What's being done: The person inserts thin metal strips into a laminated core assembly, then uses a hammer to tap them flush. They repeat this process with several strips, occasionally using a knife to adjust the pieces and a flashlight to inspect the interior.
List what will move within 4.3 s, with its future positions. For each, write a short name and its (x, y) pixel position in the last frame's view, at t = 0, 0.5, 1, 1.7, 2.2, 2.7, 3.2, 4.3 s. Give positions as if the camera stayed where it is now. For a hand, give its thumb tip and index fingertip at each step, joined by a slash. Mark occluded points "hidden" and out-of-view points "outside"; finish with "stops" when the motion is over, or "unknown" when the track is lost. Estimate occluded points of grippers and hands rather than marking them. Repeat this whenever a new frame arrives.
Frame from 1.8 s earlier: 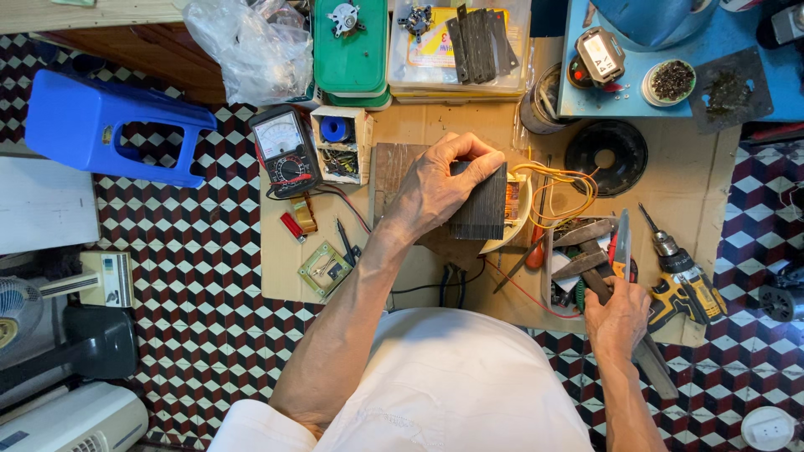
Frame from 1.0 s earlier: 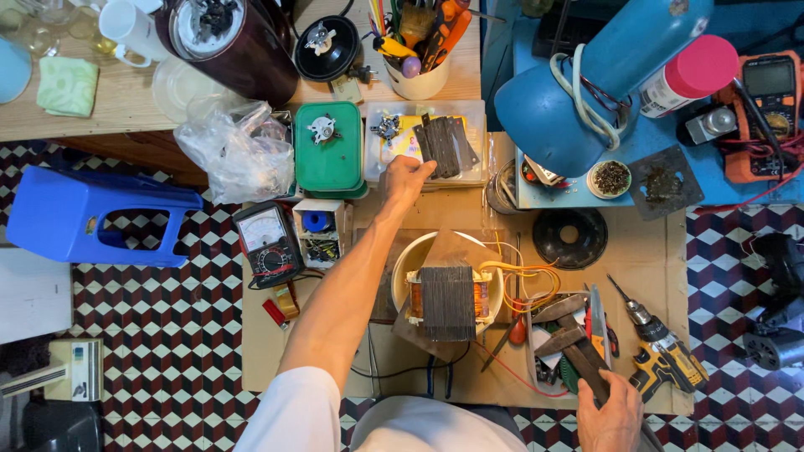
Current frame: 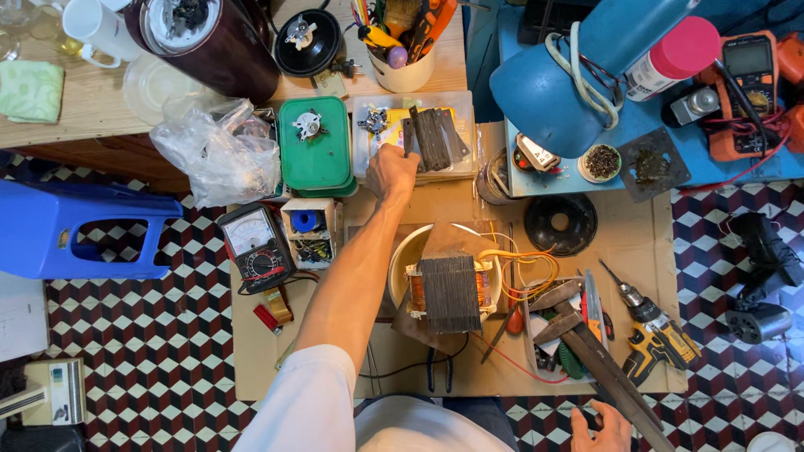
thin dark metal strip: (412, 141) (405, 153) (410, 313) (424, 392) (431, 391) (430, 392) (402, 357) hidden
left hand: (413, 156)/(405, 157) (399, 166)/(402, 164) (399, 339)/(408, 322) (417, 397)/(411, 374) (423, 396)/(415, 378) (417, 390)/(408, 351) (381, 347)/(391, 334) (414, 176)/(408, 149)
right hand: (570, 401)/(595, 393) (614, 380)/(620, 377) (412, 323)/(413, 305) (449, 409)/(459, 403) (453, 409)/(459, 403) (444, 413)/(454, 411) (420, 387)/(420, 367) (511, 258)/(517, 236)

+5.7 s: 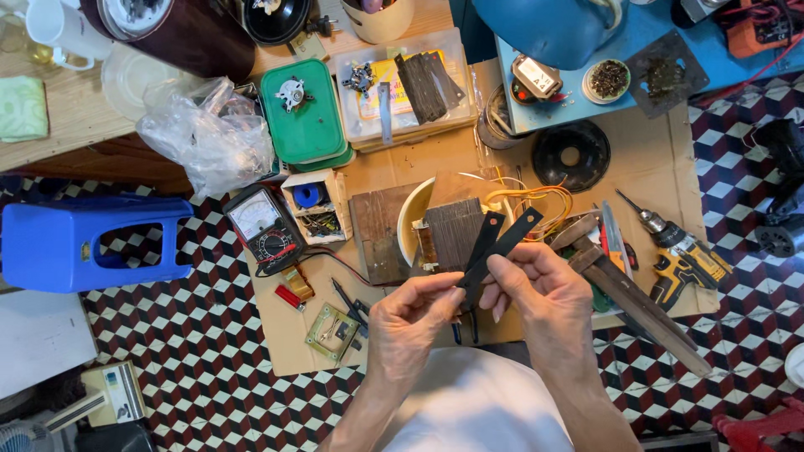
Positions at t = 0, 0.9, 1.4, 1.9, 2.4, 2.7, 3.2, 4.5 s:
thin dark metal strip: (505, 244) (576, 204) (543, 213) (528, 221) (525, 223) (522, 222) (521, 218) (466, 205)
thin dark metal strip: (479, 257) (474, 239) stops
left hand: (456, 297)/(458, 278) (434, 248)/(431, 229) (475, 202)/(475, 192) (477, 208)/(470, 192) (477, 207)/(468, 193) (477, 208)/(469, 194) (478, 208)/(469, 194) (478, 211)/(482, 191)
right hand: (496, 264)/(493, 258) (558, 203)/(574, 193) (535, 209)/(537, 198) (522, 217)/(526, 203) (518, 218)/(523, 207) (514, 218)/(520, 204) (514, 215)/(519, 202) (485, 199)/(493, 193)

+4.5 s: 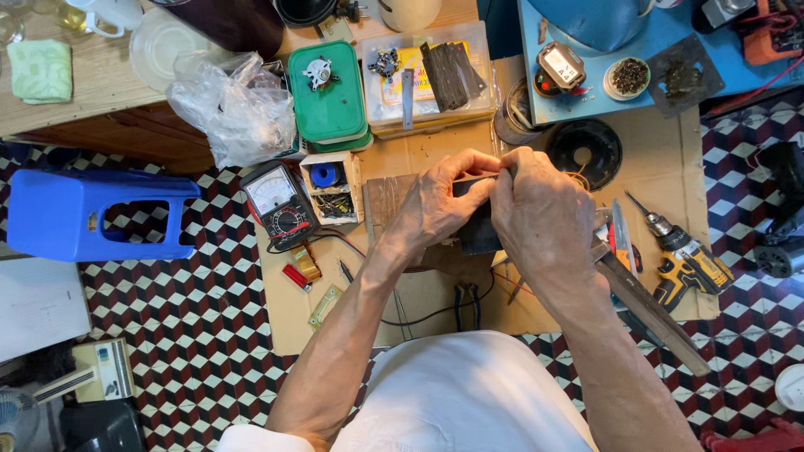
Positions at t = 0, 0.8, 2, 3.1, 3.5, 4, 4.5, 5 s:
wooden-handled hammer: (632, 296) hidden (621, 276) (587, 239) (593, 230) (585, 224) (579, 227) (592, 245)
thin dark metal strip: (480, 177) (496, 180) hidden hidden hidden hidden hidden hidden
left hand: (491, 183)/(495, 166) (477, 174)/(496, 169) (497, 243)/(498, 152) (507, 160)/(497, 142) (506, 160)/(504, 133) (508, 156)/(502, 141) (476, 145)/(498, 136) (474, 143)/(500, 138)
right hand: (499, 169)/(507, 165) (511, 157)/(533, 181) (608, 279)/(626, 259) (558, 212)/(575, 158) (565, 202)/(589, 152) (557, 205)/(576, 158) (562, 208)/(579, 163) (560, 212)/(579, 173)

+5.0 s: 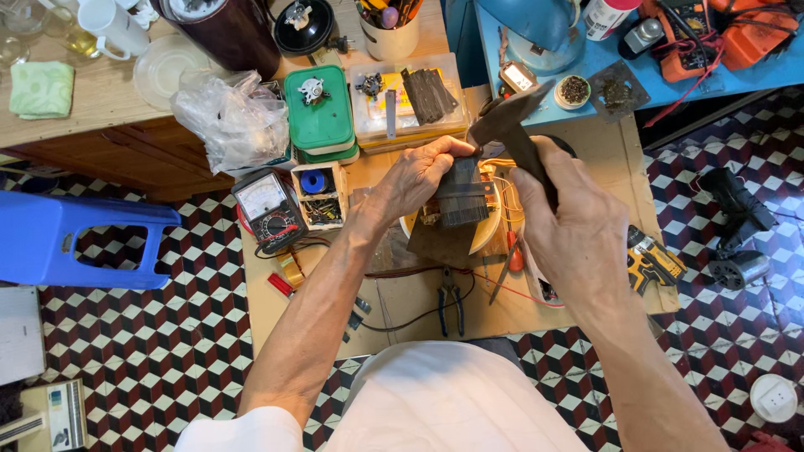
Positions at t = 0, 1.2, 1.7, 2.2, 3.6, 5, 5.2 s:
wooden-handled hammer: (533, 163) (507, 179) (528, 171) (524, 180) (518, 181) (507, 185) (504, 179)
right hand: (514, 175)/(524, 145) (503, 186)/(516, 160) (515, 178)/(527, 152) (508, 182)/(525, 162) (504, 186)/(515, 173) (498, 187)/(511, 173) (494, 181)/(504, 168)

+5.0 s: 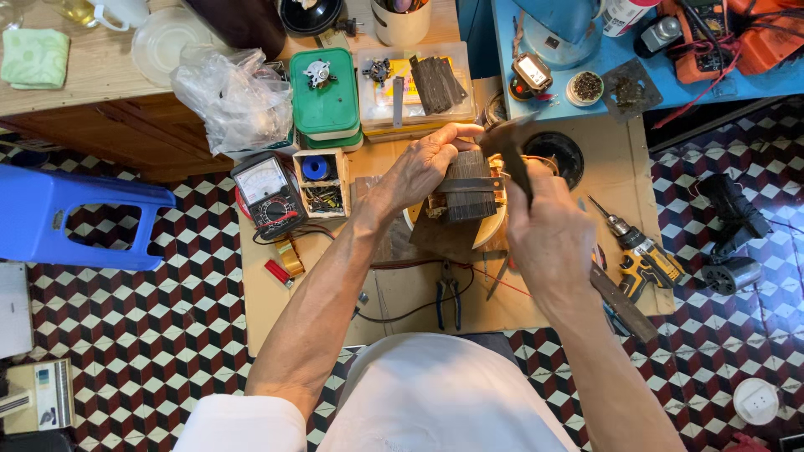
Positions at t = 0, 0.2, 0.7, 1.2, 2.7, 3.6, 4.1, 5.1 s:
wooden-handled hammer: (520, 180) (518, 173) (523, 180) (606, 262) (592, 266) stops
thin dark metal strip: (470, 185) (470, 185) (470, 185) (471, 186) (509, 209) (513, 165) (509, 164) (484, 166)
left hand: (450, 146)/(477, 131) (449, 144)/(474, 130) (449, 146)/(475, 131) (436, 188)/(423, 167) (467, 210)/(482, 213) (492, 206)/(457, 161) (492, 209)/(457, 163) (494, 195)/(482, 162)
right hand: (511, 181)/(525, 168) (508, 175)/(520, 162) (509, 185)/(519, 173) (596, 268)/(613, 245) (535, 202)/(516, 203) (514, 165)/(519, 154) (504, 165)/(511, 154) (483, 158)/(513, 174)

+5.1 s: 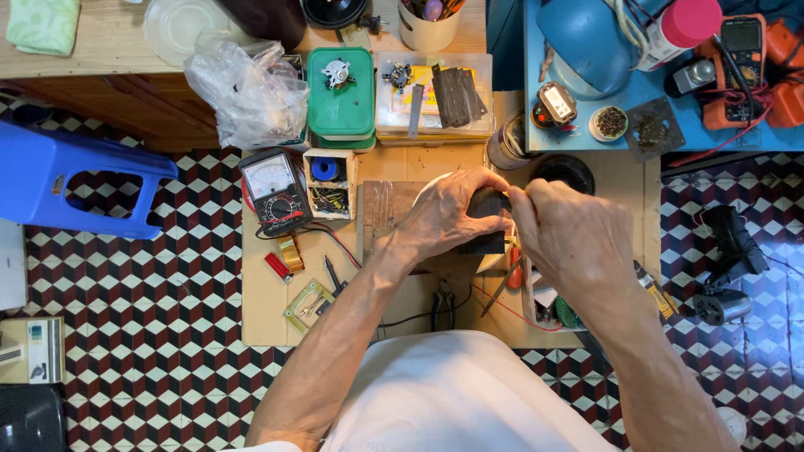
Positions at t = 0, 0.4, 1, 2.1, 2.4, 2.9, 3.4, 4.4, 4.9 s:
wooden-handled hammer: (600, 317) (600, 317) (600, 317) (600, 317) (600, 317) (587, 299) (575, 295) (558, 233) (550, 243)
left hand: (509, 227)/(502, 188) (512, 210)/(503, 176) (488, 198)/(504, 177) (481, 193)/(495, 187) (477, 181)/(488, 190) (496, 194)/(489, 197) (491, 195)/(493, 185) (484, 208)/(484, 195) (476, 186)/(495, 187)
right hand: (506, 193)/(534, 212) (519, 186)/(542, 209) (520, 161)/(535, 186) (504, 190)/(509, 211) (496, 194)/(533, 222) (564, 288)/(590, 282) (564, 295)/(576, 286) (526, 229)/(530, 199) (526, 247)/(530, 214)

